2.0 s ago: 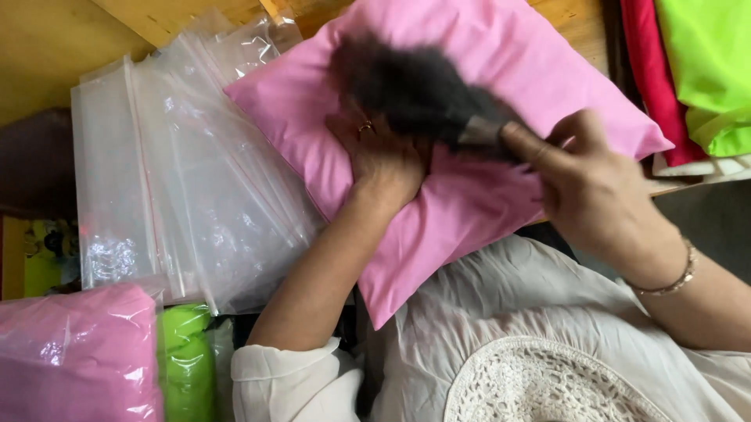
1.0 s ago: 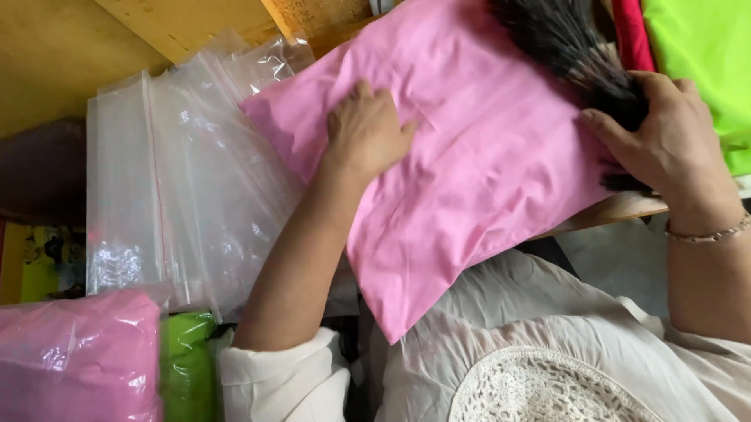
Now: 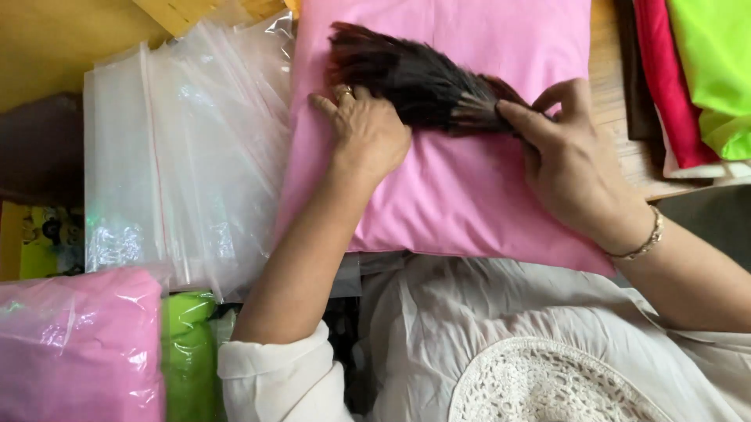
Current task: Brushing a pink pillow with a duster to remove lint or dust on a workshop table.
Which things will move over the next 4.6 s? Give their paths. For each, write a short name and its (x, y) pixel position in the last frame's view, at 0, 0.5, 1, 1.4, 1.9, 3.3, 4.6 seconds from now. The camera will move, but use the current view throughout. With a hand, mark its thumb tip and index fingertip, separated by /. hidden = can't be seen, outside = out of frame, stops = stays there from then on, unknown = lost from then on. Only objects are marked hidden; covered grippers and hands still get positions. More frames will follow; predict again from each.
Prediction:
pink pillow: (448, 135) (447, 120) (452, 125) (449, 120) (451, 124) (445, 121) (439, 133)
black feather duster: (437, 91) (427, 107) (506, 56) (568, 47) (539, 56) outside (576, 39)
left hand: (408, 118)/(379, 84) (426, 116)/(400, 85) (424, 114)/(396, 71) (422, 117)/(396, 75) (422, 114)/(395, 72) (348, 100)/(342, 111) (444, 125)/(402, 81)
right hand: (533, 127)/(513, 95) (527, 150)/(507, 114) (579, 128)/(563, 87) (626, 110)/(620, 66) (591, 121)/(589, 82) (632, 19)/(642, 2) (623, 97)/(602, 49)

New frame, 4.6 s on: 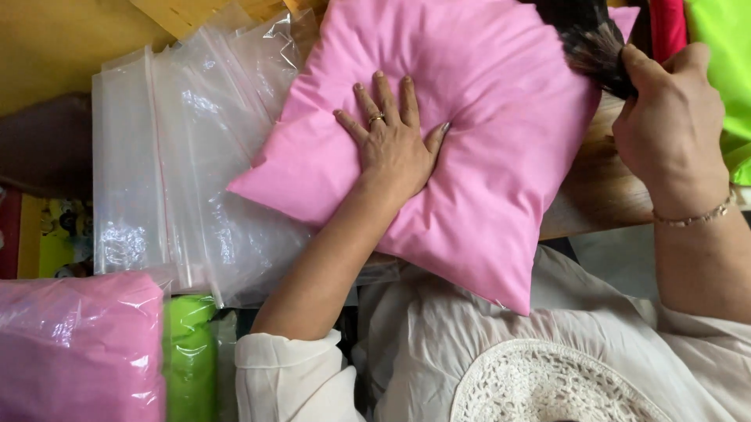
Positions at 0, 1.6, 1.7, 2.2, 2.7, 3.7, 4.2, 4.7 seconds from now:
pink pillow: (444, 135) (462, 121) (446, 137) (457, 131) (458, 130) (464, 115) stops
black feather duster: (589, 41) hidden (533, 50) (620, 74) (637, 52) (538, 28) (579, 60) (596, 33)
left hand: (448, 127)/(406, 80) (358, 121)/(319, 86) (405, 110)/(355, 63) (454, 129)/(412, 82) (450, 131)/(413, 89) (386, 90)/(348, 66) (450, 119)/(401, 66) (451, 123)/(401, 71)

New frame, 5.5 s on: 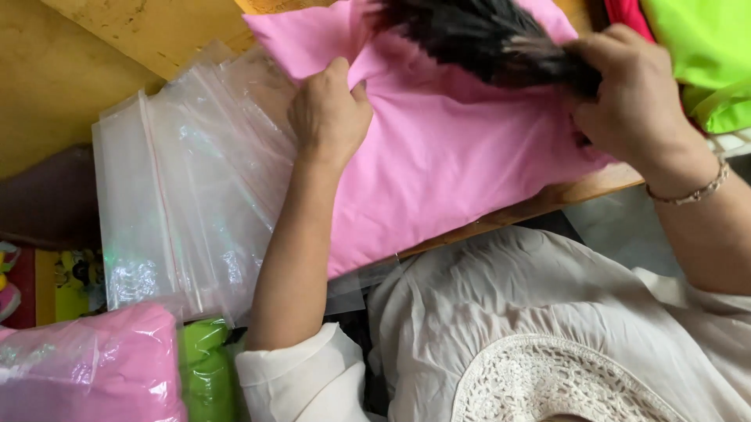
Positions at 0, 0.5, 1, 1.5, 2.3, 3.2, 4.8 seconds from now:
pink pillow: (444, 123) (447, 131) (448, 133) (452, 130) (445, 143) (449, 151) (490, 124)
black feather duster: (487, 41) (407, 74) (481, 71) (515, 57) (558, 32) (441, 111) hidden
left hand: (355, 86)/(344, 91) (419, 101)/(368, 79) (430, 125)/(399, 100) (394, 99)/(390, 100) (445, 139)/(392, 86) (445, 143)/(407, 95) (455, 115)/(439, 100)
right hand: (578, 91)/(562, 47) (494, 120)/(473, 83) (555, 160)/(551, 114) (567, 146)/(572, 97) (616, 99)/(598, 61) (546, 155)/(512, 119) unknown

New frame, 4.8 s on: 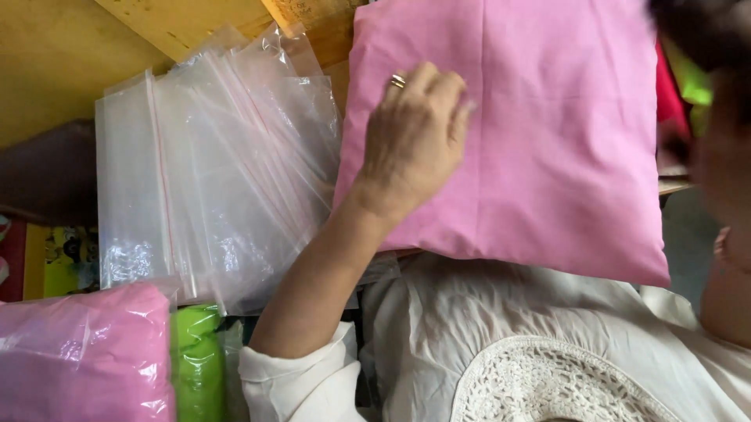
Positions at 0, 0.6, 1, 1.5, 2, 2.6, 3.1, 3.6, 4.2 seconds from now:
pink pillow: (505, 129) (508, 132) (476, 137) (477, 128) (467, 134) (462, 138) (470, 140) (460, 122) (472, 142)
black feather duster: hidden (536, 54) (544, 12) (601, 20) (532, 73) (549, 88) (496, 132) (535, 92) (498, 68)
left hand: (470, 118)/(456, 103) (394, 84)/(379, 66) (397, 121)/(357, 99) (427, 112)/(395, 73) (422, 112)/(388, 73) (474, 182)/(415, 127) (404, 162)/(372, 110) (469, 220)/(482, 211) (481, 174)/(442, 114)

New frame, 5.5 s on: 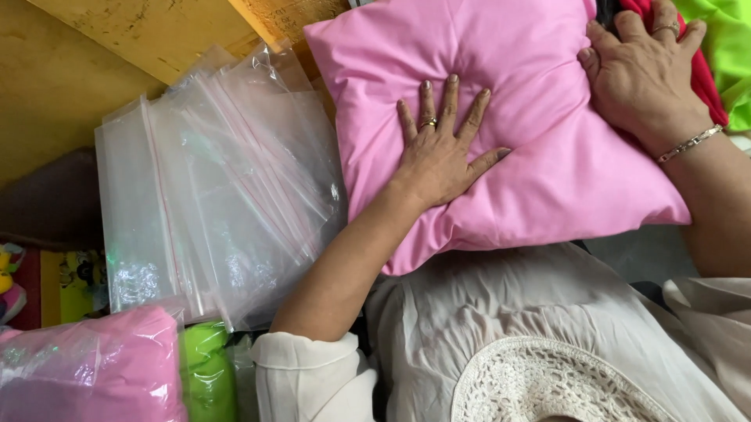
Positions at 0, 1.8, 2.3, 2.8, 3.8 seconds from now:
pink pillow: (493, 127) (496, 128) (466, 157) (465, 171) (462, 166)
black feather duster: (607, 14) hidden (621, 67) (575, 62) (516, 22)
left hand: (504, 150)/(484, 87) (382, 128)/(395, 140) (451, 150)/(422, 94) (436, 166)/(397, 118) (427, 151)/(360, 98)
right hand: (582, 51)/(587, 26) (636, 63)/(646, 68) (607, 96)/(647, 78) (562, 128)/(519, 103) (569, 57)/(560, 43)

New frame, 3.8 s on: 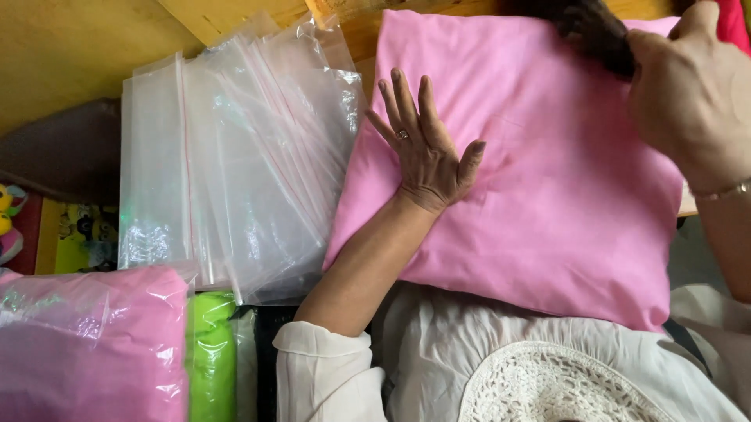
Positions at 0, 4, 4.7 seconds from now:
pink pillow: (516, 162) (542, 139) (555, 132)
black feather duster: (584, 26) (585, 68) (595, 40)
left hand: (481, 142)/(422, 78) (593, 202)/(528, 167) (521, 183)/(530, 162)
right hand: (637, 67)/(628, 53) (624, 187)/(603, 143) (646, 99)/(672, 67)

